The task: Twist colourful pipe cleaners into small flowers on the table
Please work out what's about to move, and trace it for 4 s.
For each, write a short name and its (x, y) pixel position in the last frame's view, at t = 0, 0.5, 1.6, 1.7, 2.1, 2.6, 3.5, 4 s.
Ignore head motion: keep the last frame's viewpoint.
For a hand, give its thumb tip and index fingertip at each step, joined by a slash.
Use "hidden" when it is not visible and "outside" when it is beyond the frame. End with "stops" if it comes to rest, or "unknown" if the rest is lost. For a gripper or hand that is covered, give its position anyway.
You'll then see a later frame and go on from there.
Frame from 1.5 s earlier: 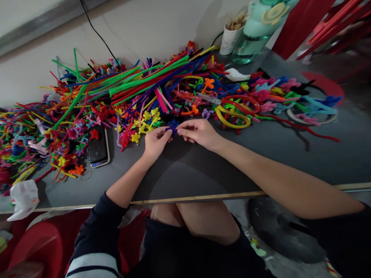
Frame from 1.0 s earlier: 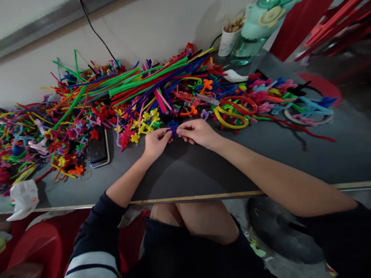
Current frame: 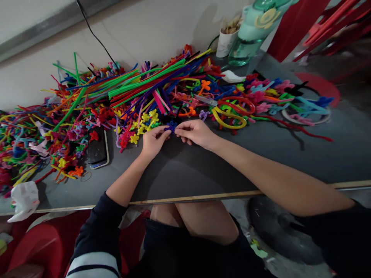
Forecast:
small purple pipe cleaner flower: (172, 130) (172, 130) (173, 131) (173, 130) (164, 120) (167, 120) (166, 124) (162, 126)
left hand: (170, 130)/(171, 128) (170, 131)/(171, 131) (173, 131)/(174, 130) (171, 129)/(172, 128) (154, 123)/(163, 119) (155, 124)/(167, 120) (154, 124)/(160, 113) (164, 129)/(165, 119)
right hand: (171, 132)/(174, 134) (170, 134)/(174, 135) (172, 131)/(177, 137) (176, 123)/(180, 136) (173, 124)/(182, 136) (171, 131)/(177, 137) stops

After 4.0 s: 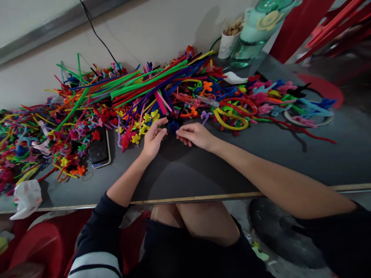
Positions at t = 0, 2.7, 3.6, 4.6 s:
right hand: (172, 133)/(178, 139) (143, 93)/(143, 94) (172, 132)/(171, 128) (182, 122)/(179, 124)

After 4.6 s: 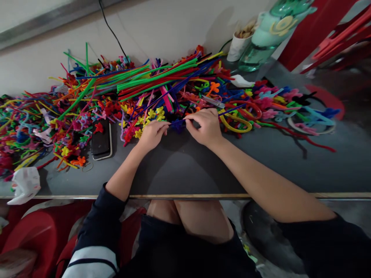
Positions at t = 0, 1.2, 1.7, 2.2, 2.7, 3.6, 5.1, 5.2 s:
long purple pipe cleaner: (202, 115) (202, 131) (201, 133) (205, 135) (203, 135) (205, 137) (209, 133) (209, 134)
left hand: (167, 126)/(172, 126) (175, 129)/(177, 127) (173, 128)/(175, 125) (169, 127)/(176, 120) (172, 132)/(179, 125) (169, 134)/(175, 132) (171, 132)/(176, 127) (173, 133)/(176, 130)
right hand: (187, 119)/(183, 122) (178, 131)/(174, 133) (177, 128)/(175, 135) (180, 124)/(182, 130) (178, 130)/(177, 137) (175, 136)/(174, 142) (177, 133)/(178, 139) (178, 135)/(177, 140)

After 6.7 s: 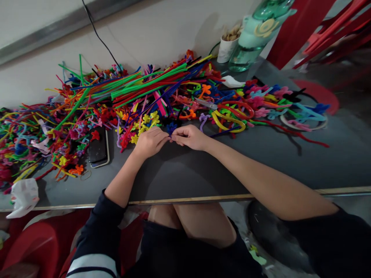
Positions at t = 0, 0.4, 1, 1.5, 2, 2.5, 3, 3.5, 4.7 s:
long purple pipe cleaner: (203, 137) (201, 134) (203, 133) (203, 134) (202, 135) (187, 131) (181, 129) (185, 133) (174, 138)
left hand: (169, 138)/(167, 139) (166, 138)/(161, 145) (169, 129)/(168, 137) (173, 132)/(172, 132) (169, 131)/(169, 131) (164, 127)/(165, 134) (175, 137)/(174, 141) (169, 131)/(169, 134) (167, 137)/(173, 132)
right hand: (170, 138)/(171, 143) (171, 141)/(171, 143) (171, 135)/(175, 140) (172, 135)/(176, 142) (172, 136)/(174, 141) (175, 129)/(173, 123) (177, 125)/(175, 126) (174, 130)/(169, 131) (173, 140)/(173, 144)

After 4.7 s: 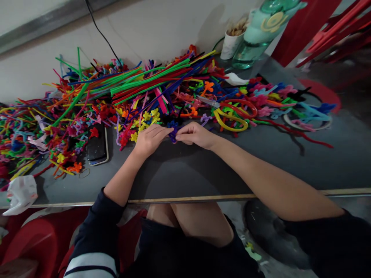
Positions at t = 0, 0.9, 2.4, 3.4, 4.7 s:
long purple pipe cleaner: (175, 137) (175, 139) (175, 136) (175, 137) (180, 128)
left hand: (168, 135)/(174, 130) (174, 136)/(171, 139) (169, 139)/(176, 133) (169, 139)/(168, 139) (171, 127)/(169, 133)
right hand: (173, 139)/(174, 143) (173, 140)/(171, 143) (174, 140)/(175, 142) (174, 142)/(173, 142) (175, 129)/(172, 132)

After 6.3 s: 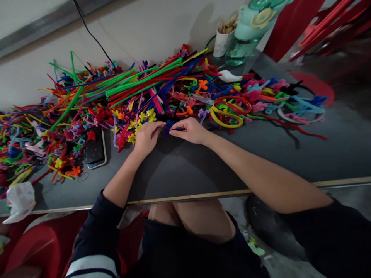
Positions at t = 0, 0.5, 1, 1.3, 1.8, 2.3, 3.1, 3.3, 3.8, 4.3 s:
left hand: (159, 128)/(164, 124) (162, 134)/(166, 131) (168, 131)/(165, 136) (168, 130)/(164, 136) (167, 130)/(166, 134) (166, 128)/(165, 132) (163, 128)/(164, 129) (171, 132)/(169, 135) (161, 125)/(159, 129) (161, 125)/(159, 130)
right hand: (168, 133)/(167, 135) (169, 136)/(167, 137) (171, 134)/(168, 135) (170, 135)/(167, 136) (170, 132)/(168, 134) (169, 133)/(167, 135) (176, 122)/(170, 122) (180, 115)/(178, 113) (168, 137)/(167, 137) (219, 118)/(224, 102)

